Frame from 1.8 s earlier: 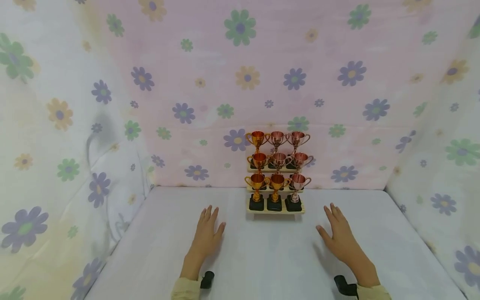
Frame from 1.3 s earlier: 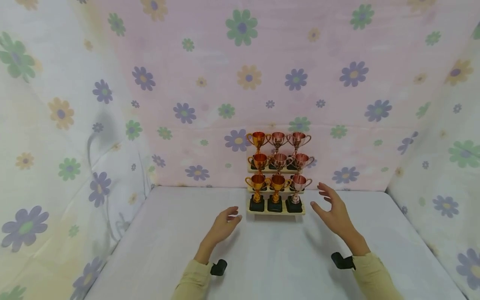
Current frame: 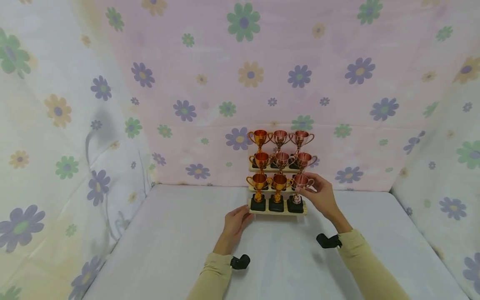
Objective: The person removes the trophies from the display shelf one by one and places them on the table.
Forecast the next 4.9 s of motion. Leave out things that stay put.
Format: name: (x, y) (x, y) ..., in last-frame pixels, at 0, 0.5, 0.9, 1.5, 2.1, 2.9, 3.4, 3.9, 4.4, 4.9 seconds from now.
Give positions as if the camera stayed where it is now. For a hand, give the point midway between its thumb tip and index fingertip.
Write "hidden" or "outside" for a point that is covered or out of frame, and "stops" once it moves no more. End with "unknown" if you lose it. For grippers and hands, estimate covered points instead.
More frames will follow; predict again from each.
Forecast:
rose-gold trophy: (298, 193) (299, 192) (304, 193) (310, 199) (320, 200) (322, 190) (315, 184) stops
right hand: (294, 182) (296, 182) (299, 184) (307, 188) (321, 189) (321, 180) (315, 173) (314, 174) (313, 175) (318, 186)

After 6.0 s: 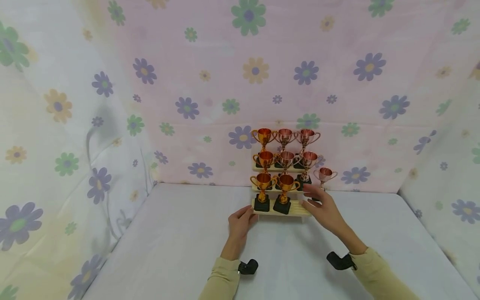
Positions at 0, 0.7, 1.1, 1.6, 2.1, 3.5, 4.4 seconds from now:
gold trophy: (284, 193) (284, 193) (283, 193) (289, 195) (313, 201) (351, 200) (348, 187)
right hand: (297, 193) (278, 182) (278, 180) (284, 183) (310, 190) (350, 190) (346, 177)

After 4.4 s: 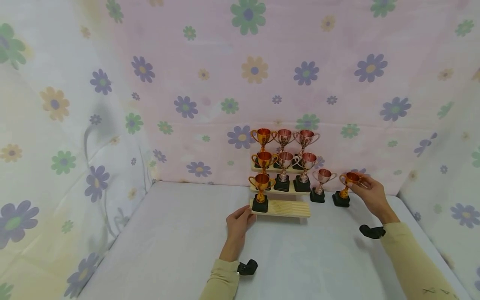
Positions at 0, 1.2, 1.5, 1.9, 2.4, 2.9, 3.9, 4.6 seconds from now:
right hand: (346, 178) (344, 191) (339, 213) (310, 224) (280, 195) (262, 185) (255, 182) (264, 187)

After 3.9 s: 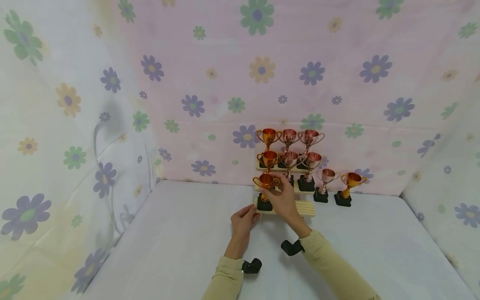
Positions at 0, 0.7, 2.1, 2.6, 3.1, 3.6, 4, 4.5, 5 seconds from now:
gold trophy: (265, 192) (274, 197) (353, 209) (370, 206) (376, 200) (374, 194) stops
right hand: (260, 181) (269, 186) (352, 200) (370, 197) (374, 192) (372, 185) (371, 184) (372, 186) (369, 214)

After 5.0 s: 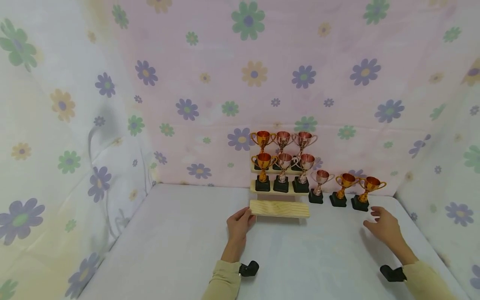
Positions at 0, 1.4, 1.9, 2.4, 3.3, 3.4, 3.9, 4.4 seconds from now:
rose-gold trophy: (304, 172) (303, 172) (304, 172) (313, 175) (329, 199) (327, 200) (323, 196) (323, 195)
right hand: (363, 215) (302, 159) (301, 161) (311, 165) (326, 190) (326, 192) (319, 189) (320, 190)

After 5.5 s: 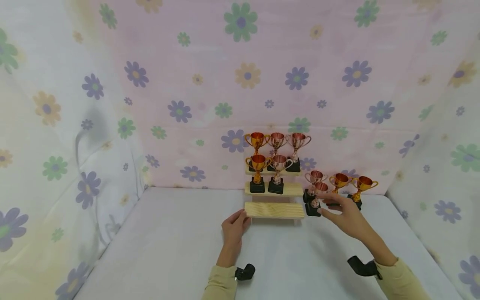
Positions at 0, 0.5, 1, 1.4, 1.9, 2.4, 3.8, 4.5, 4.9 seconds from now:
rose-gold trophy: (277, 173) (277, 173) (278, 173) (280, 173) (286, 176) (297, 184) (347, 205) (344, 203) (342, 203)
right hand: (313, 202) (291, 164) (273, 160) (274, 161) (281, 163) (292, 173) (344, 197) (341, 192) (340, 192)

